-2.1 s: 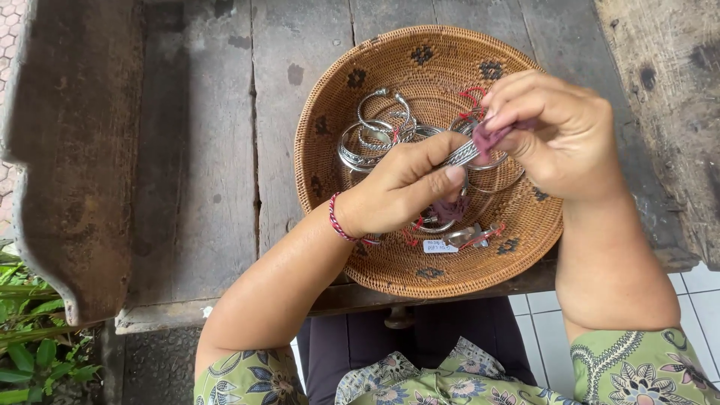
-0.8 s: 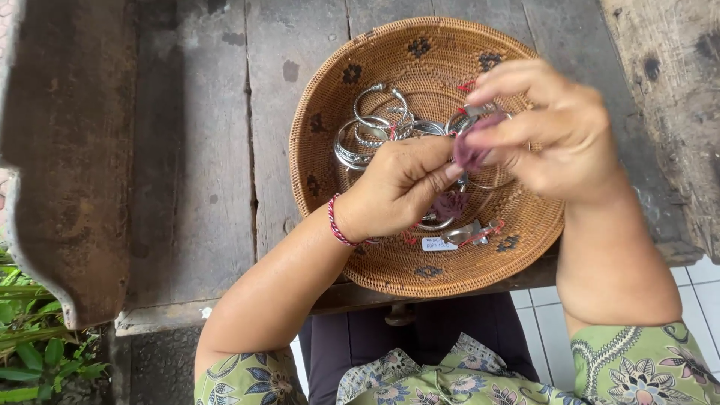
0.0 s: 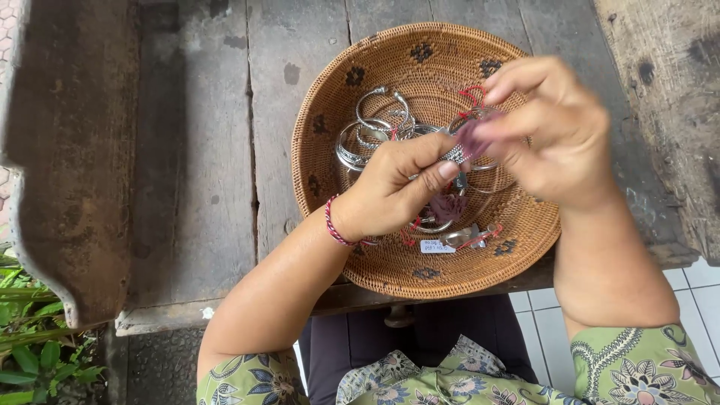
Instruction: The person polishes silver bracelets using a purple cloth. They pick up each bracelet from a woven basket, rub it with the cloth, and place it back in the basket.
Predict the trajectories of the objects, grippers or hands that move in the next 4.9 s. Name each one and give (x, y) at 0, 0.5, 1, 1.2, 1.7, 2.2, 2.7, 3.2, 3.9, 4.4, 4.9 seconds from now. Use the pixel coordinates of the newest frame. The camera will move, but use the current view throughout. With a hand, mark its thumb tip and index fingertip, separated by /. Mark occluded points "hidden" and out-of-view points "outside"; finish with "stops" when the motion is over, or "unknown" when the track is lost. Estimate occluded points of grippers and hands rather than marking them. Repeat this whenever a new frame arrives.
wide patterned silver cuff bracelet: (459, 153) (463, 139) (460, 161) (468, 159) (459, 156) (466, 161) (459, 152) (440, 148) (425, 142) (428, 140) (439, 160)
purple polishing cloth: (475, 136) (459, 165) (482, 145) (482, 131) (474, 145) (481, 148) (481, 145) (536, 93) (469, 152) (495, 119) (482, 170)
left hand: (453, 168)/(469, 167) (457, 176)/(447, 192) (455, 176)/(464, 173) (455, 171)/(461, 170) (453, 168)/(470, 161) (448, 172)/(462, 170) (439, 158)/(446, 166) (418, 150)/(408, 166) (397, 133)/(393, 149) (392, 124)/(384, 146) (421, 149)/(411, 167)
right hand: (483, 142)/(485, 137) (467, 181)/(464, 170) (476, 155)/(473, 151) (485, 125)/(475, 131) (476, 148)/(472, 148) (489, 142)/(482, 150) (476, 146)/(477, 159) (551, 101)/(522, 89) (476, 153)/(463, 145) (511, 110)/(479, 122) (480, 164)/(484, 181)

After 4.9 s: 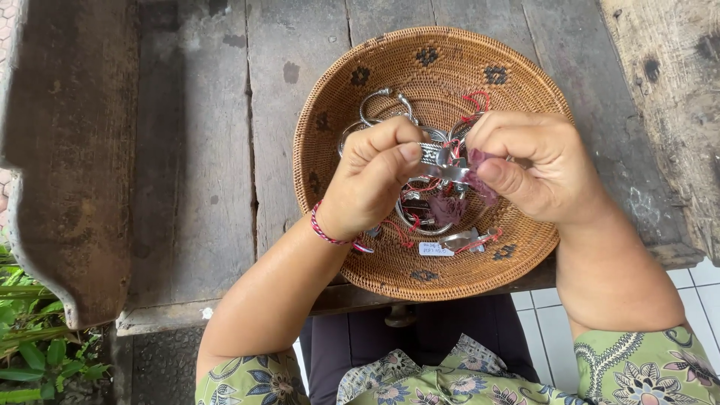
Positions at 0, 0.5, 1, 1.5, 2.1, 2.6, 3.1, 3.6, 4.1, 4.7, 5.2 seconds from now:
wide patterned silver cuff bracelet: (436, 162) (441, 165) (435, 160) (433, 156) (424, 144) (447, 159) (463, 150) (462, 158) (470, 179) (467, 179) (465, 166)
purple polishing cloth: (480, 172) (484, 163) (468, 159) (470, 158) (474, 145) (518, 131) (526, 117) (498, 124) (490, 165) (481, 174) (513, 149)
left hand: (418, 150)/(408, 169) (429, 161)/(417, 180) (450, 163)/(447, 176) (439, 158)/(431, 175) (396, 138)/(394, 154) (409, 122)/(437, 132) (428, 152)/(472, 126) (473, 212)/(471, 118) (480, 258)/(480, 140) (476, 263)/(480, 144) (476, 241)/(473, 137)
right hand: (478, 166)/(482, 183) (480, 155)/(488, 180) (461, 173)/(460, 154) (479, 163)/(453, 136) (481, 155)/(451, 140) (522, 125)/(496, 148) (534, 124)/(496, 131) (472, 113)/(493, 123) (456, 179)/(468, 133) (453, 191)/(483, 77) (504, 142)/(534, 120)

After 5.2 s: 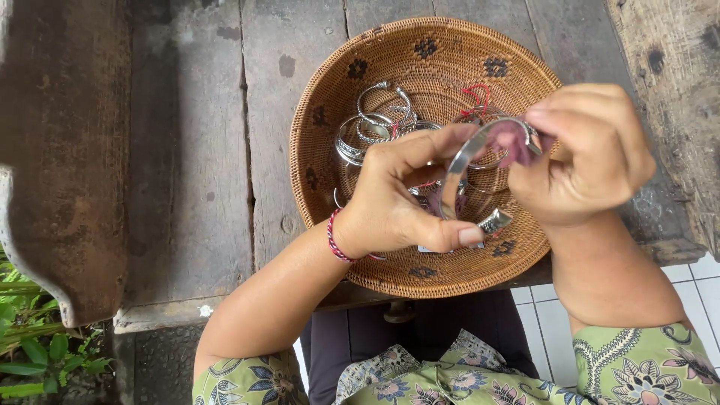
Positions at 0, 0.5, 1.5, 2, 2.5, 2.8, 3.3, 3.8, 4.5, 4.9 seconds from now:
wide patterned silver cuff bracelet: (465, 160) (471, 179) (460, 182) (449, 142) (458, 123) (441, 134) (472, 185) (484, 207) (472, 136) (470, 158)
purple polishing cloth: (514, 142) (486, 183) (507, 168) (560, 104) (547, 117) (521, 136) (480, 133) (483, 130) (565, 83) (498, 145)
left hand: (476, 236)/(473, 130) (483, 265)/(488, 149) (467, 247)/(477, 144) (384, 113)/(444, 184) (418, 131)/(449, 138) (418, 126)/(435, 101) (458, 160)/(448, 189) (456, 166)/(439, 201) (456, 171)/(479, 162) (458, 174)/(454, 176)
right hand: (505, 135)/(536, 112) (453, 197)/(462, 84) (456, 160)/(481, 138) (531, 91)/(531, 66) (538, 97)/(519, 107) (502, 147)/(490, 129) (455, 141)/(492, 116) (467, 127)/(475, 114) (566, 75)/(554, 53) (478, 162)/(468, 132)

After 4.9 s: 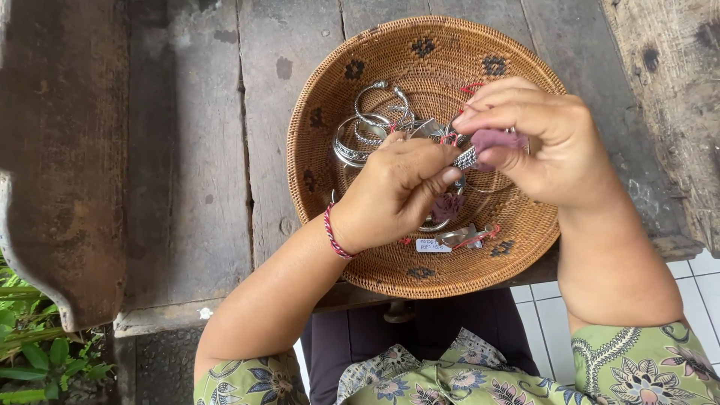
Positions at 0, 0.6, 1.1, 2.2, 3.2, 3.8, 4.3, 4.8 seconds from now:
wide patterned silver cuff bracelet: (467, 158) (463, 152) (458, 172) (454, 162) (460, 170) (458, 170) (457, 165) (449, 138)
purple polishing cloth: (495, 144) (500, 135) (497, 164) (473, 168) (481, 177) (505, 162) (478, 156) (472, 168)
left hand: (455, 174)/(452, 176) (443, 161)/(461, 147) (438, 167)/(451, 171) (454, 173)/(468, 172) (437, 175)/(455, 180) (444, 189)/(453, 182) (449, 178)/(471, 158) (443, 174)/(472, 150)
right hand: (475, 162)/(465, 132) (483, 133)/(475, 130) (478, 176)/(480, 170) (457, 168)/(455, 150) (466, 177)/(470, 160) (491, 157)/(489, 163) (477, 170)/(458, 142) (458, 168)/(462, 160)

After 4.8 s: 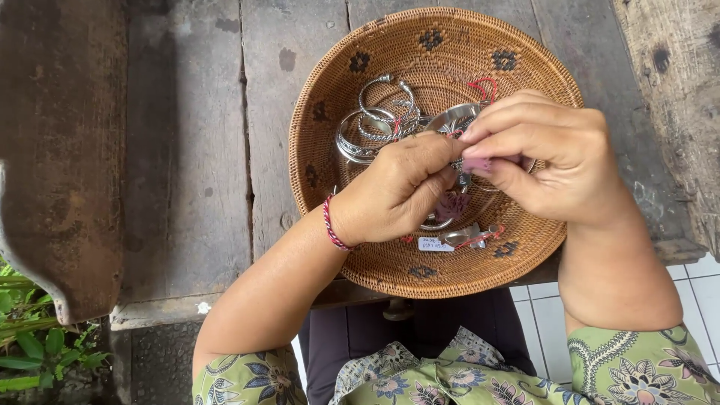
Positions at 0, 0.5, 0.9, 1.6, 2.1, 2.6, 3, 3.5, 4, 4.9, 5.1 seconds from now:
wide patterned silver cuff bracelet: (456, 133) (462, 138) (449, 136) (449, 134) (471, 167) (465, 166) (463, 162) (451, 150) (450, 136) (428, 135) (441, 137)
purple polishing cloth: (479, 164) (474, 175) (475, 180) (472, 184) (501, 154) (492, 168) (505, 151) (531, 115) (494, 111) (467, 173) (474, 166)
left hand: (448, 170)/(479, 147) (448, 171)/(456, 180) (456, 179)/(477, 177) (456, 179)/(470, 189) (438, 173)/(474, 173) (452, 175)/(465, 171) (447, 166)/(453, 177) (426, 150)/(424, 172) (430, 147)/(444, 164) (413, 110)/(429, 100) (414, 113)/(371, 65)
right hand: (465, 165)/(469, 157) (460, 174)/(471, 168) (464, 184)/(472, 176) (460, 189)/(467, 181) (500, 162)/(505, 152) (470, 183)/(478, 163) (516, 157)/(497, 141) (561, 80)/(521, 95) (486, 112)/(490, 95) (453, 140)/(451, 148) (451, 163)/(465, 150)

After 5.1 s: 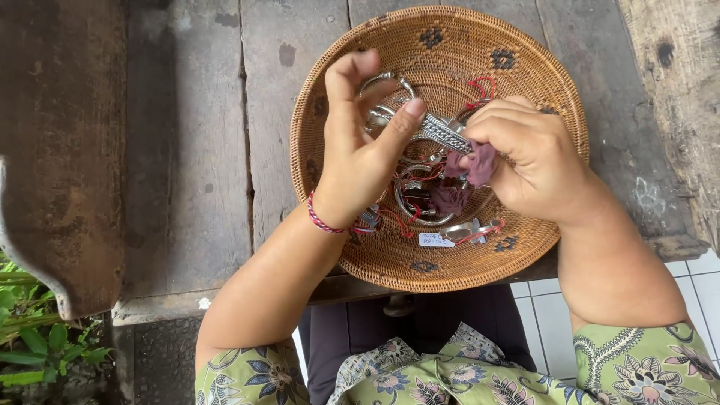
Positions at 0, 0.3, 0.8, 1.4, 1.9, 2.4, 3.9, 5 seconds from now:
wide patterned silver cuff bracelet: (443, 134) (468, 129) (469, 142) (466, 155) (468, 150) (453, 140) (474, 150) (450, 164)
purple polishing cloth: (476, 163) (515, 127) (494, 145) (497, 148) (493, 142) (472, 131) (502, 132) (477, 163)
left hand: (416, 109)/(374, 61) (438, 137)/(431, 162) (444, 150)/(444, 158) (454, 162)/(451, 171) (459, 161)/(450, 168) (452, 154)/(449, 157) (452, 160)/(449, 168) (443, 138)/(392, 172)
right hand: (453, 161)/(467, 148) (490, 122)/(486, 101) (498, 149)/(480, 122) (494, 156)/(476, 145) (493, 134)/(482, 143) (495, 162)/(474, 128) (515, 130)/(490, 124) (478, 171)/(471, 160)

